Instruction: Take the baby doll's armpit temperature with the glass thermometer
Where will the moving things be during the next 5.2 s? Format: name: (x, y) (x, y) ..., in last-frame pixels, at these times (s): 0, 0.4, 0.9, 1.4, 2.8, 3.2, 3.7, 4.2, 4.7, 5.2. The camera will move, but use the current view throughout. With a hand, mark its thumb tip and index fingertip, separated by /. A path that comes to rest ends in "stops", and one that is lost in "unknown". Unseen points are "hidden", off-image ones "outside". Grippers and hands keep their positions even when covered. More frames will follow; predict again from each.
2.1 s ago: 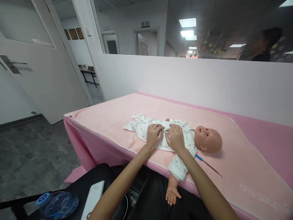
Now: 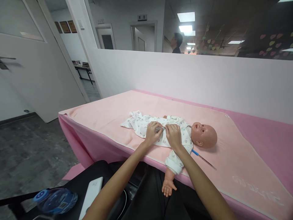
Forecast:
glass thermometer with blue cap: (204, 159) (204, 159) (204, 159) (204, 159) (205, 157) (206, 158) (205, 155) (204, 158) (205, 146) (211, 143)
left hand: (162, 128)/(163, 129) (159, 127)/(158, 130) (157, 123)/(154, 127) (157, 125)/(157, 121) (163, 129)/(166, 128) (160, 127)/(163, 126) (161, 128)/(164, 128) (163, 129)/(164, 130) stops
right hand: (166, 127)/(165, 129) (167, 127)/(165, 128) (168, 127)/(168, 130) (170, 127)/(170, 127) (201, 152)/(199, 157) (202, 154)/(199, 157) (205, 146)/(198, 154) (207, 147)/(199, 156) (199, 136)/(196, 146) (204, 132)/(204, 144)

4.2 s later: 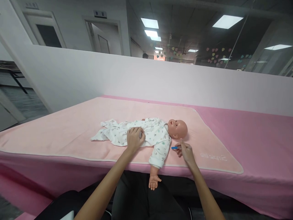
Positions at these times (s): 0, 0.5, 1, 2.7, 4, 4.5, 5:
glass thermometer with blue cap: (180, 147) (178, 137) (180, 133) (188, 138) (210, 131) (184, 140) (178, 146)
left hand: (143, 133)/(144, 133) (144, 134)/(146, 132) (143, 133)/(145, 132) (143, 133)/(145, 132) (143, 133)/(145, 132) (142, 133)/(145, 133) (163, 128)/(164, 127)
right hand: (181, 138)/(176, 147) (172, 130)/(172, 139) (174, 127)/(176, 135) (185, 131)/(180, 138) (197, 123)/(190, 137) (189, 133)/(184, 142) (176, 148)/(175, 149)

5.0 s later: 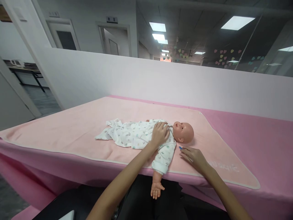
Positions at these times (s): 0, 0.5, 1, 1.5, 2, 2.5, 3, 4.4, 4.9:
glass thermometer with blue cap: (185, 153) (189, 157) stops
left hand: (168, 131)/(169, 130) (166, 133)/(168, 132) (165, 131)/(167, 129) (165, 130)/(166, 128) (165, 130)/(166, 128) (164, 129)/(166, 129) (163, 129)/(165, 128) (155, 131)/(157, 131) (157, 131)/(158, 131)
right hand: (182, 154)/(180, 155) (188, 163)/(184, 151) (167, 132)/(162, 126) (167, 131)/(164, 125) (168, 131)/(166, 123) (169, 129)/(170, 122) (167, 131)/(164, 126) (165, 133)/(162, 131) (163, 133)/(162, 134)

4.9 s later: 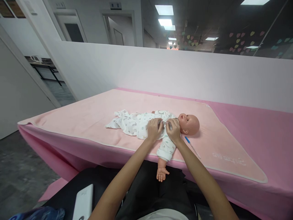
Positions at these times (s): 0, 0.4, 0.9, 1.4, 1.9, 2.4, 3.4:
left hand: (162, 122)/(162, 121) (161, 122)/(162, 120) (155, 123)/(156, 123) (148, 122)/(150, 123) (152, 123)/(152, 122) (151, 122)/(152, 122) (168, 122)/(167, 120)
right hand: (168, 123)/(166, 124) (168, 124)/(166, 126) (169, 123)/(167, 124) (169, 123)/(166, 123) (169, 123)/(166, 123) (169, 123)/(167, 124) (192, 145)/(190, 143)

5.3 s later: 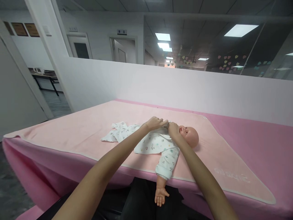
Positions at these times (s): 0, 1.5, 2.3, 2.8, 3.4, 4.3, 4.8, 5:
left hand: (161, 122)/(164, 122) (161, 123)/(162, 121) (161, 124)/(158, 128) stops

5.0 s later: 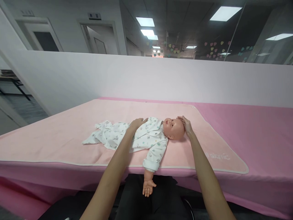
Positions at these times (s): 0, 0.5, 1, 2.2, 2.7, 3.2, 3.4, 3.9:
left hand: (148, 119)/(145, 124) (148, 119)/(145, 124) (148, 119)/(145, 124) (149, 118)/(148, 115) (156, 123)/(157, 123) (150, 120)/(148, 124) (151, 118)/(148, 124) (154, 119)/(149, 126)

